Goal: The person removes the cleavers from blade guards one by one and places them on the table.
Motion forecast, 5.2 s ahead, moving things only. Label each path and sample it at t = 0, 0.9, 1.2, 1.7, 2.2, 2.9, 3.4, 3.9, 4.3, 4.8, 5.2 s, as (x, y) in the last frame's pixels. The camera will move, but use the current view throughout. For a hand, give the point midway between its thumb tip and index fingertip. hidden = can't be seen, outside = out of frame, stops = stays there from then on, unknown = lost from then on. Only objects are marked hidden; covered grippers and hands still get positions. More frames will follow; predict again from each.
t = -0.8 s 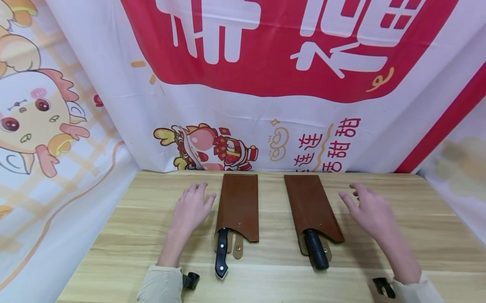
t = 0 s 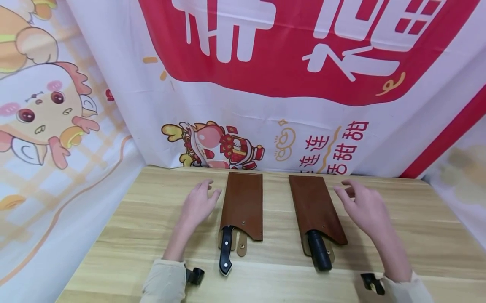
left hand: (213, 184) (216, 188) (217, 189) (218, 189) (219, 190) (220, 191) stops
right hand: (334, 185) (314, 181) (309, 180) (298, 182) (288, 188) (278, 193) (269, 200) (259, 210) (252, 220) (242, 236) (240, 239)

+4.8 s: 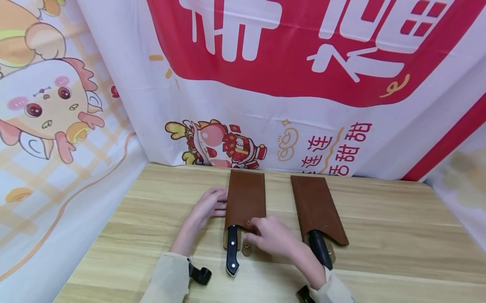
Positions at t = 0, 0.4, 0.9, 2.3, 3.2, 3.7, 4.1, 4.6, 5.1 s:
brown leather blade guard: (247, 205) (245, 205) (245, 204) (232, 180) (226, 169) (232, 174) stops
cleaver with riveted black handle: (232, 237) (233, 238) (234, 239) (249, 211) (264, 187) (274, 187) (279, 186) stops
left hand: (223, 191) (224, 191) (227, 194) (217, 181) (219, 182) (228, 186) (232, 187) (226, 181) (226, 181)
right hand: (243, 234) (242, 237) (242, 238) (264, 207) (285, 186) (292, 183) (296, 182) stops

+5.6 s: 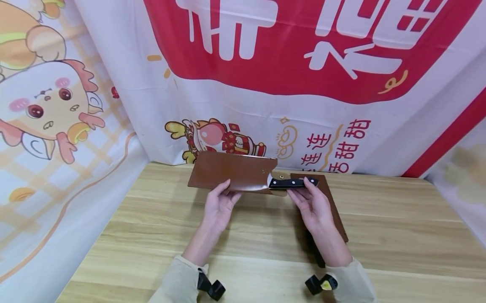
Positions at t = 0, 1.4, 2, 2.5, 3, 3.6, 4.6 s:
brown leather blade guard: (232, 172) (229, 168) (225, 166) (220, 165) (219, 164) (211, 162) (206, 162)
cleaver with riveted black handle: (279, 183) (279, 180) (280, 178) (280, 176) (279, 174) (281, 171) (284, 169)
left hand: (226, 180) (216, 174) (211, 172) (206, 171) (205, 170) (198, 169) (193, 167)
right hand: (300, 178) (303, 176) (307, 175) (311, 174) (313, 173) (320, 171) (332, 167)

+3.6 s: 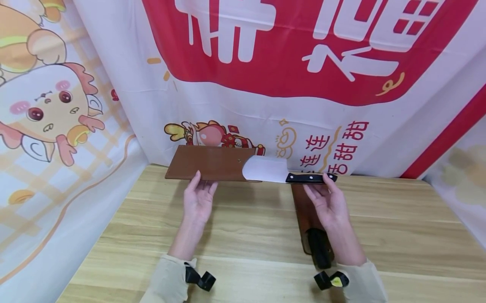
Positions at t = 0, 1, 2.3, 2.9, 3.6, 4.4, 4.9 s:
brown leather blade guard: (210, 163) (205, 163) (198, 161) (198, 161) (204, 164) (219, 174) (220, 177)
cleaver with riveted black handle: (280, 173) (283, 170) (292, 164) (295, 164) (299, 155) (279, 168) (269, 168)
left hand: (197, 170) (192, 169) (185, 168) (185, 168) (185, 169) (195, 172) (198, 173)
right hand: (318, 172) (330, 168) (342, 168) (343, 169) (344, 172) (321, 177) (311, 182)

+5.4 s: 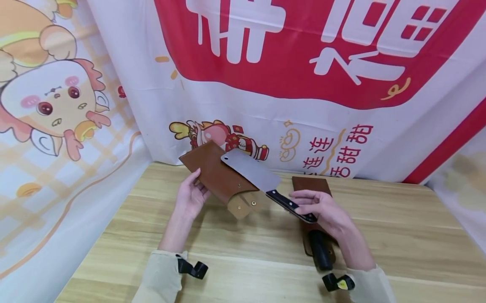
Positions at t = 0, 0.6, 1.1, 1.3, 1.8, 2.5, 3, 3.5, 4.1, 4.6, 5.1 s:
brown leather blade guard: (220, 175) (224, 179) (227, 184) (228, 186) (229, 186) (230, 192) (232, 197) (231, 201) (230, 202) stops
cleaver with riveted black handle: (261, 181) (276, 183) (284, 186) (285, 187) (283, 190) (280, 197) (272, 201) (272, 202) (271, 202) (268, 203) (291, 204)
left hand: (199, 169) (202, 170) (204, 171) (207, 173) (206, 176) (211, 178) (215, 183) (214, 186) (214, 189) (213, 191) (217, 185)
right hand: (288, 201) (281, 215) (280, 218) (281, 218) (277, 219) (275, 223) (263, 225) (261, 228) (259, 229) (257, 230) (281, 213)

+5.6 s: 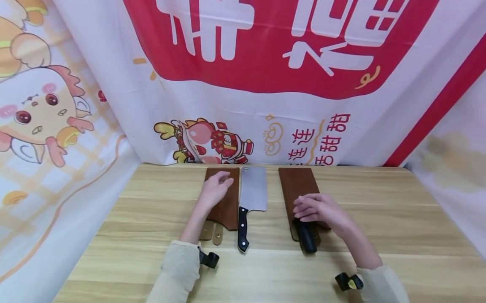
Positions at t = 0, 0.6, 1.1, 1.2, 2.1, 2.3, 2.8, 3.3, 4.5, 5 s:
left hand: (228, 176) (265, 183) (280, 188) (281, 190) (282, 194) (282, 194) (283, 196) stops
right hand: (292, 200) (316, 212) (317, 214) (316, 214) (310, 218) (309, 219) (306, 225) (305, 227) (302, 232) (301, 233)

